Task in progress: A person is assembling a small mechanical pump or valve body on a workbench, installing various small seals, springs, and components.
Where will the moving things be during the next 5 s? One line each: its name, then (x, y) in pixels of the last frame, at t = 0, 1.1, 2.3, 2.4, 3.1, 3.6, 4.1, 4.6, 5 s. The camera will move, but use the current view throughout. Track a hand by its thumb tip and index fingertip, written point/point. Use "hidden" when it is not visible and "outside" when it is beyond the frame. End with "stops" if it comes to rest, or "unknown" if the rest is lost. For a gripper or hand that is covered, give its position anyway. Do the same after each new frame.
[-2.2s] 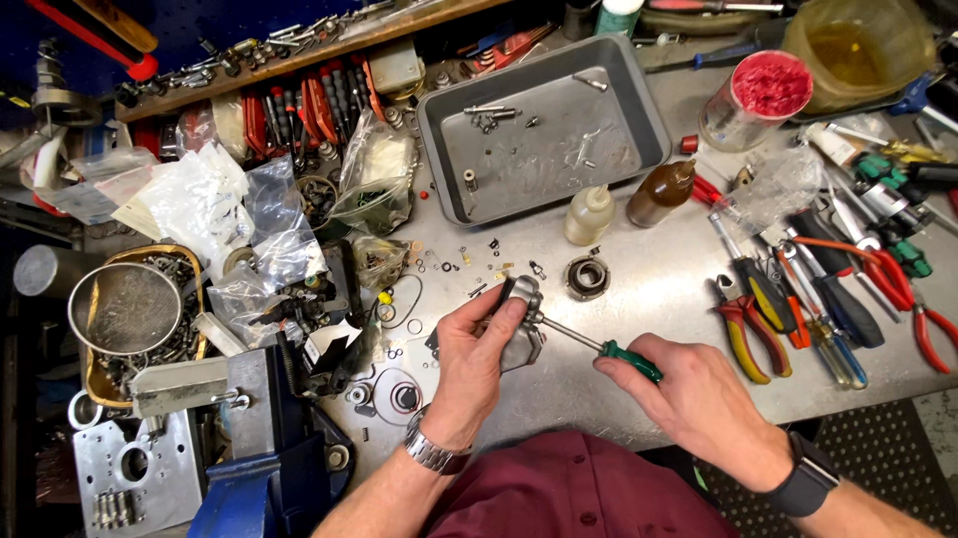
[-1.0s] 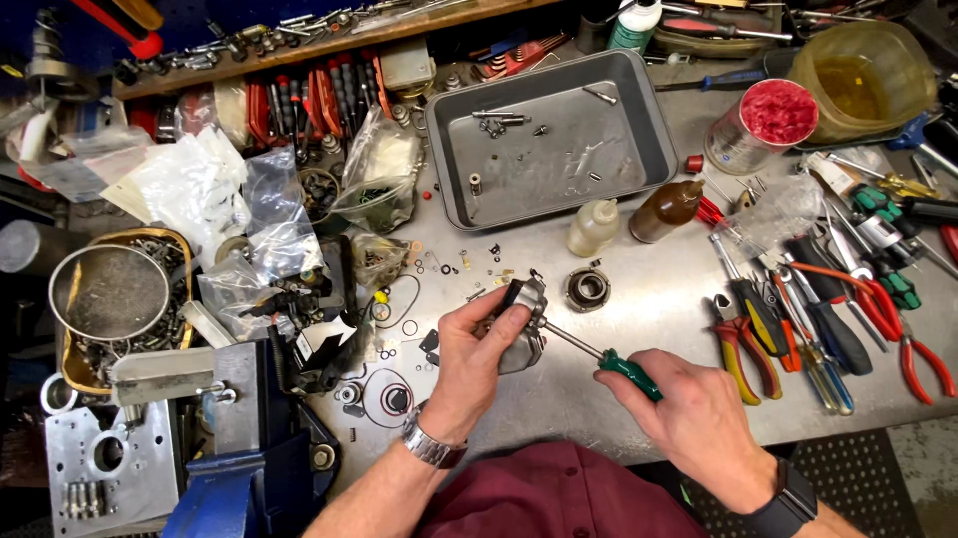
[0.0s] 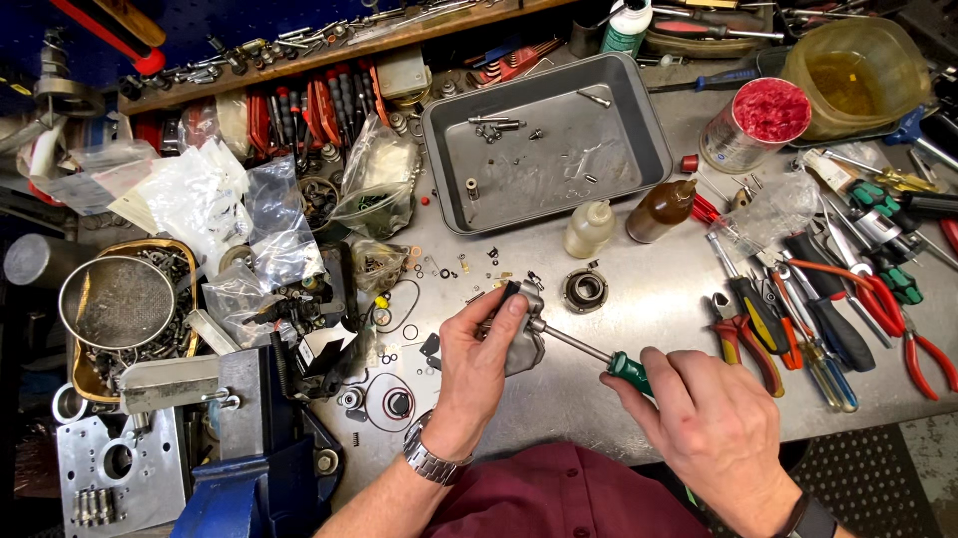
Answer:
small metal valve housing: (519, 327) (516, 326) (564, 346) (536, 365) (551, 524) outside (388, 536) (375, 479) (407, 445)
green-handled nut driver: (611, 360) (603, 366) (674, 354) stops
large thin black O-ring gasket: (389, 402) (389, 402) (389, 402) (389, 402) (389, 402) (389, 402) (389, 402) (406, 390) (469, 424)
left hand: (521, 300)/(533, 299) (532, 312)/(515, 293) (555, 386)/(523, 294) (502, 371)/(510, 308) (490, 467)/(520, 493) (404, 506)/(441, 513) (342, 515)/(374, 502) (323, 450)/(361, 425) (361, 410)/(398, 398)
right hand: (606, 379)/(648, 359) (603, 382)/(629, 376) (608, 348)/(581, 319) (590, 366)/(571, 330) outside/(545, 515) outside/(422, 495) (398, 372)/(404, 372) (416, 374)/(427, 375) (478, 402)/(488, 407)

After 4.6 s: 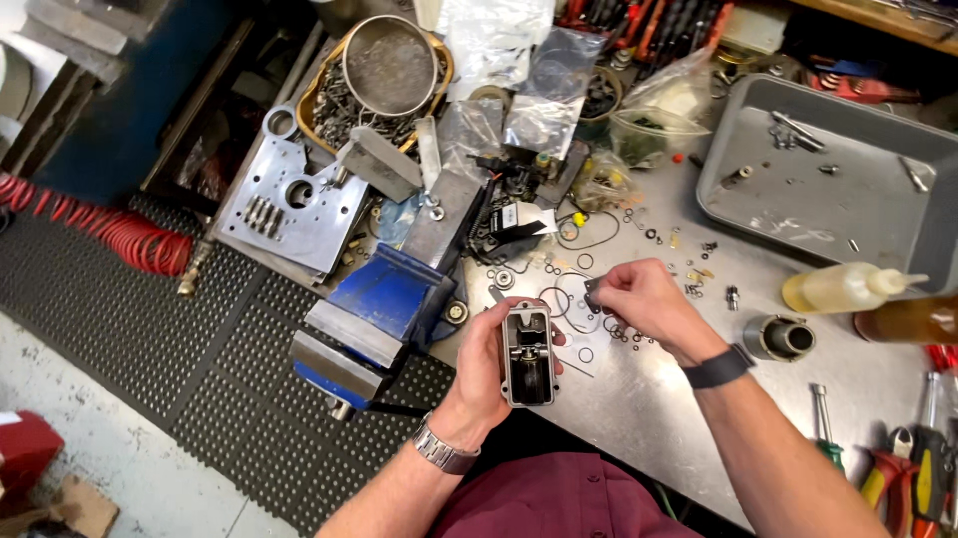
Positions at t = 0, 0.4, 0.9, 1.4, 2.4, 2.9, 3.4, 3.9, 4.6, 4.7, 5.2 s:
small metal valve housing: (528, 356) (592, 349) (715, 415) (740, 469) (747, 489) (751, 493) (739, 452) (745, 450) (748, 483) (751, 487) (753, 490)
large thin black O-ring gasket: (570, 305) (686, 373) (758, 427) (766, 468) (752, 481) (755, 486) (747, 457) (757, 462) (764, 486) (764, 488) (771, 492)
left hand: (505, 303)/(540, 306) (576, 294)/(607, 307) (705, 365)/(736, 359) (727, 432)/(755, 406) (761, 470)/(768, 453) (764, 482)/(777, 455) (747, 442)/(755, 423) (745, 430)/(761, 402) (757, 467)/(772, 421) (759, 471)/(778, 422) (763, 480)/(780, 440)
right hand: (596, 298)/(600, 306) (717, 361)/(725, 371) (806, 408)/(800, 418) (799, 436)/(805, 440) (778, 439)/(789, 444) (783, 437)/(796, 439) (798, 452)/(805, 455) (796, 492)/(795, 479) (808, 445)/(802, 406) (791, 441)/(772, 415) (778, 435)/(766, 428)

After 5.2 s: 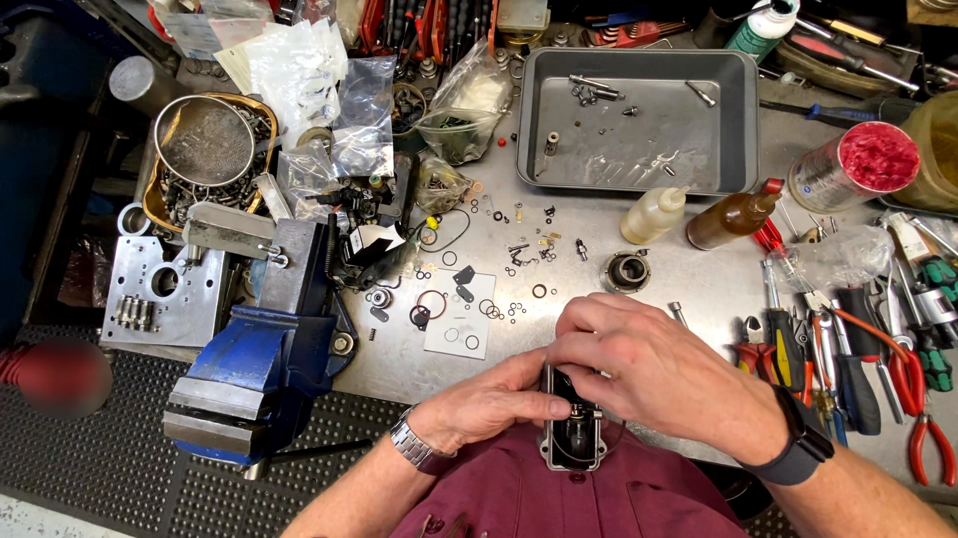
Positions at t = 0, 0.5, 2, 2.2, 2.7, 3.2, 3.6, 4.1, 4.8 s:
small metal valve housing: (572, 418) (571, 416) (555, 423) (555, 423) (552, 423) (549, 420) (542, 380) (588, 345) (579, 321)
large thin black O-ring gasket: (584, 415) (581, 416) (558, 423) (558, 423) (555, 423) (552, 420) (542, 380) (588, 345) (579, 321)
left hand: (569, 408)/(594, 366) (557, 384)/(587, 366) (550, 378)/(566, 369) (555, 376)/(559, 372) (555, 377)/(557, 374) (550, 380)/(552, 372) (528, 343)/(535, 335) (540, 331)/(538, 316) (556, 352)/(562, 299)
right hand: (559, 366)/(554, 362) (561, 369)/(560, 363) (571, 392)/(575, 392) (566, 390)/(567, 389) (566, 394)/(562, 385) (560, 389)/(559, 382) (580, 386)/(585, 339) (593, 365)/(602, 290) (612, 357)/(614, 290)

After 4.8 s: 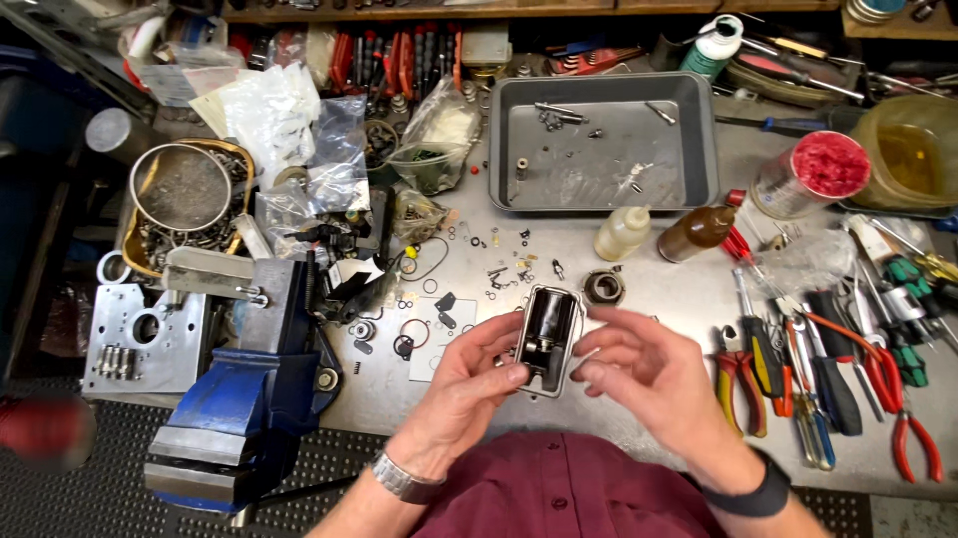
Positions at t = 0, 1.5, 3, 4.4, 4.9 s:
small metal valve housing: (548, 341) (550, 340) (545, 356) (535, 359) (551, 358)
left hand: (526, 374)/(531, 319) (530, 343)/(525, 299) (532, 329)/(537, 306) (551, 344)/(539, 334) (545, 342)/(565, 315)
right hand: (580, 374)/(579, 308) (583, 316)/(577, 293) (589, 324)/(580, 320) (569, 335)/(572, 332) (582, 313)/(579, 318)

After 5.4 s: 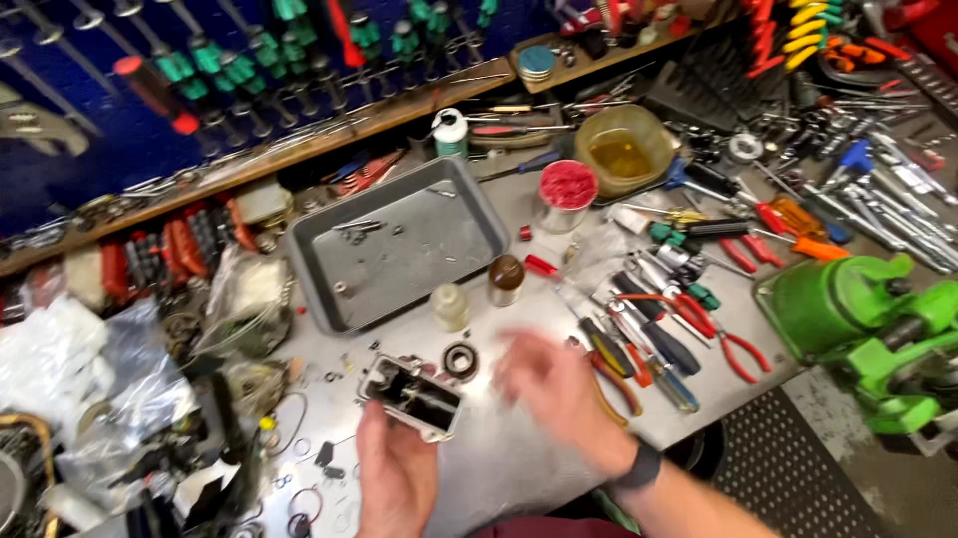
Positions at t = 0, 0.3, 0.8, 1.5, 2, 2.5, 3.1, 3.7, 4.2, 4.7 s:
small metal valve housing: (410, 396) (409, 396) (392, 374) (422, 356) (407, 367) (386, 363) (378, 369) (392, 377) (407, 389) (405, 392)
left hand: (376, 409)/(403, 371) (366, 368)/(420, 356) (350, 351)/(399, 334) (377, 329)/(412, 319) (357, 343)/(389, 334) (334, 345)/(374, 328) (333, 347)/(390, 323) (348, 349)/(399, 330) (362, 357)/(416, 345) (367, 357)/(416, 346)
right hand: (522, 331)/(510, 337) (638, 153)/(621, 148) (624, 169)/(613, 168) (406, 399)/(377, 298) (389, 476)/(367, 367) outside/(374, 433) (431, 528)/(404, 430) (462, 526)/(420, 413) (460, 474)/(415, 368) (447, 448)/(397, 343)

